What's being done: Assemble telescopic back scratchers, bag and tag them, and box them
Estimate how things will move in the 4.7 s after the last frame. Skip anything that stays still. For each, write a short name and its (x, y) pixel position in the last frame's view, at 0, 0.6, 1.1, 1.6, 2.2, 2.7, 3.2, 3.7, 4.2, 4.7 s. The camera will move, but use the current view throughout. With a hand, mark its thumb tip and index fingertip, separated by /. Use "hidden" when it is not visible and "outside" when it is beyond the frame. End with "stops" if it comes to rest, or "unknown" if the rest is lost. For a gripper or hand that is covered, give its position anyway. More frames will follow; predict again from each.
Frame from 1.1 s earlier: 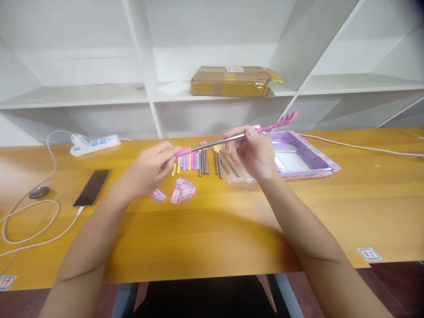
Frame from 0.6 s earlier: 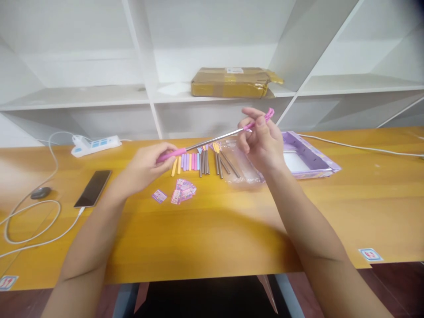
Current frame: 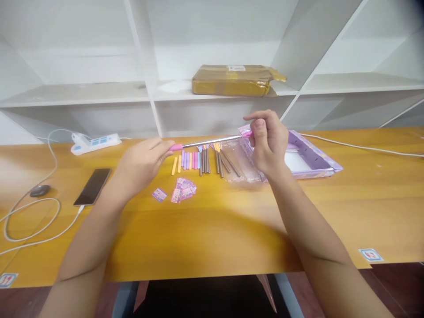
pink telescopic back scratcher: (212, 141) (210, 146) (209, 148) (201, 148) (200, 153) (202, 152) stops
left hand: (174, 152)/(175, 150) (176, 158)/(180, 157) (175, 159)/(179, 159) (170, 156)/(174, 156) (169, 159)/(173, 161) (174, 158)/(181, 156) (178, 159)/(183, 156) (177, 159)/(185, 157) (176, 158)/(187, 154) (174, 159)/(189, 151)
right hand: (260, 120)/(244, 120) (250, 127)/(234, 129) (244, 129)/(230, 132) (224, 148)/(224, 139) (224, 154)/(223, 154) (223, 151)/(225, 152) (220, 151)/(222, 152) (219, 149)/(222, 154) (217, 148)/(221, 153) (217, 147)/(221, 157)

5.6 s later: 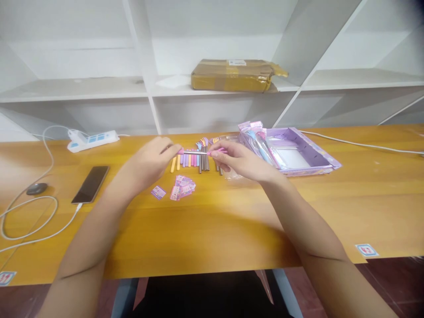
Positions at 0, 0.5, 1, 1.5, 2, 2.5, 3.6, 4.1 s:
pink telescopic back scratcher: (197, 153) (194, 153) (193, 151) (194, 130) (210, 114) (212, 115) (205, 116) (206, 122)
left hand: (171, 154)/(179, 153) (179, 158)/(182, 154) (177, 152)/(176, 153) (144, 132)/(146, 135) (99, 120)/(100, 121) (110, 126)/(112, 128) (109, 128)/(113, 132) (142, 138)/(145, 141)
right hand: (208, 152)/(209, 158) (210, 156)/(203, 157) (210, 152)/(204, 153) (247, 126)/(238, 128) (325, 104)/(311, 108) (326, 110)/(312, 105) (309, 118)/(301, 107) (273, 116)/(268, 112)

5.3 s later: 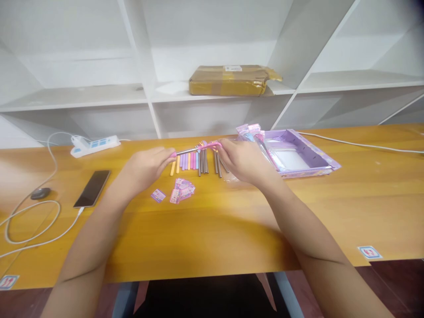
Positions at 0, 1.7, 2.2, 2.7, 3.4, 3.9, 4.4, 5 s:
pink telescopic back scratcher: (189, 150) (203, 124) (211, 122) (206, 124) (186, 152) (187, 154) stops
left hand: (173, 159)/(171, 162) (117, 146)/(105, 151) (114, 147)/(100, 151) (113, 147)/(100, 151) (168, 160)/(161, 163) (168, 162)/(163, 166) stops

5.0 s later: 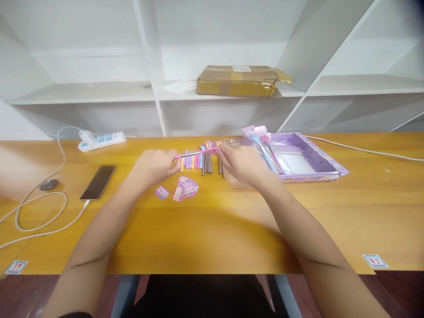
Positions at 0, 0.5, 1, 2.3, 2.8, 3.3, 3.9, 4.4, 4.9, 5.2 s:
pink telescopic back scratcher: (192, 154) (192, 154) (194, 142) (218, 133) (216, 135) (210, 142) (190, 162) (185, 160) (186, 160) (193, 168)
clear plastic bag: hidden hidden hidden hidden hidden hidden hidden hidden (246, 162) (229, 147)
left hand: (175, 160)/(169, 163) (174, 160)/(168, 162) (165, 151)/(156, 157) (145, 147)/(136, 153) (153, 149)/(145, 157) (170, 154)/(160, 161) (183, 166)/(174, 170) (177, 163)/(176, 164) (176, 168)/(183, 170) (190, 174)/(190, 178)
right hand: (217, 152)/(222, 155) (217, 153)/(226, 158) (234, 140)/(236, 146) (307, 125)/(298, 128) (290, 125)/(283, 129) (263, 131)/(259, 138) (211, 158)/(218, 166) unknown

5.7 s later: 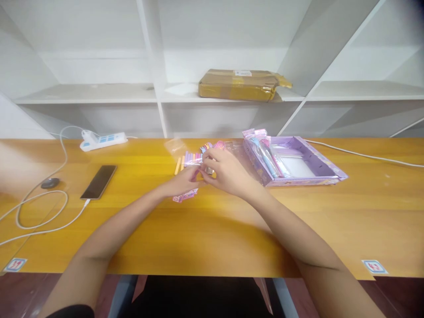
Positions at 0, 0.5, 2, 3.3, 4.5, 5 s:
pink telescopic back scratcher: (204, 162) (207, 160) (225, 153) (206, 162) (179, 148) (175, 149)
clear plastic bag: (185, 153) (191, 159) (142, 128) (155, 137) (152, 134) (171, 144)
left hand: (208, 182)/(205, 177) (207, 176)/(205, 171) (181, 146)/(176, 141) (195, 153)/(190, 150) (175, 139)/(174, 142) (193, 152)/(191, 155)
right hand: (203, 170)/(205, 173) (201, 169)/(196, 170) (224, 154)/(231, 170) (206, 166)/(202, 147) (208, 171)/(212, 156) (202, 177)/(205, 161)

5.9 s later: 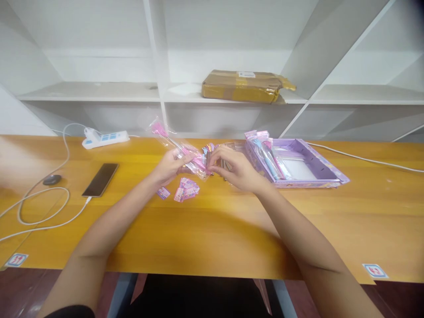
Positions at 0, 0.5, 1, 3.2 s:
pink telescopic back scratcher: (179, 148) (175, 146) (182, 148) (186, 213)
clear plastic bag: (178, 146) (169, 139) (178, 142) (185, 206)
left hand: (197, 154)/(196, 153) (208, 176)/(203, 170) (208, 183)/(206, 178) (194, 157)/(188, 159)
right hand: (209, 167)/(211, 170) (205, 168)/(211, 168) (200, 177)/(219, 178) unknown

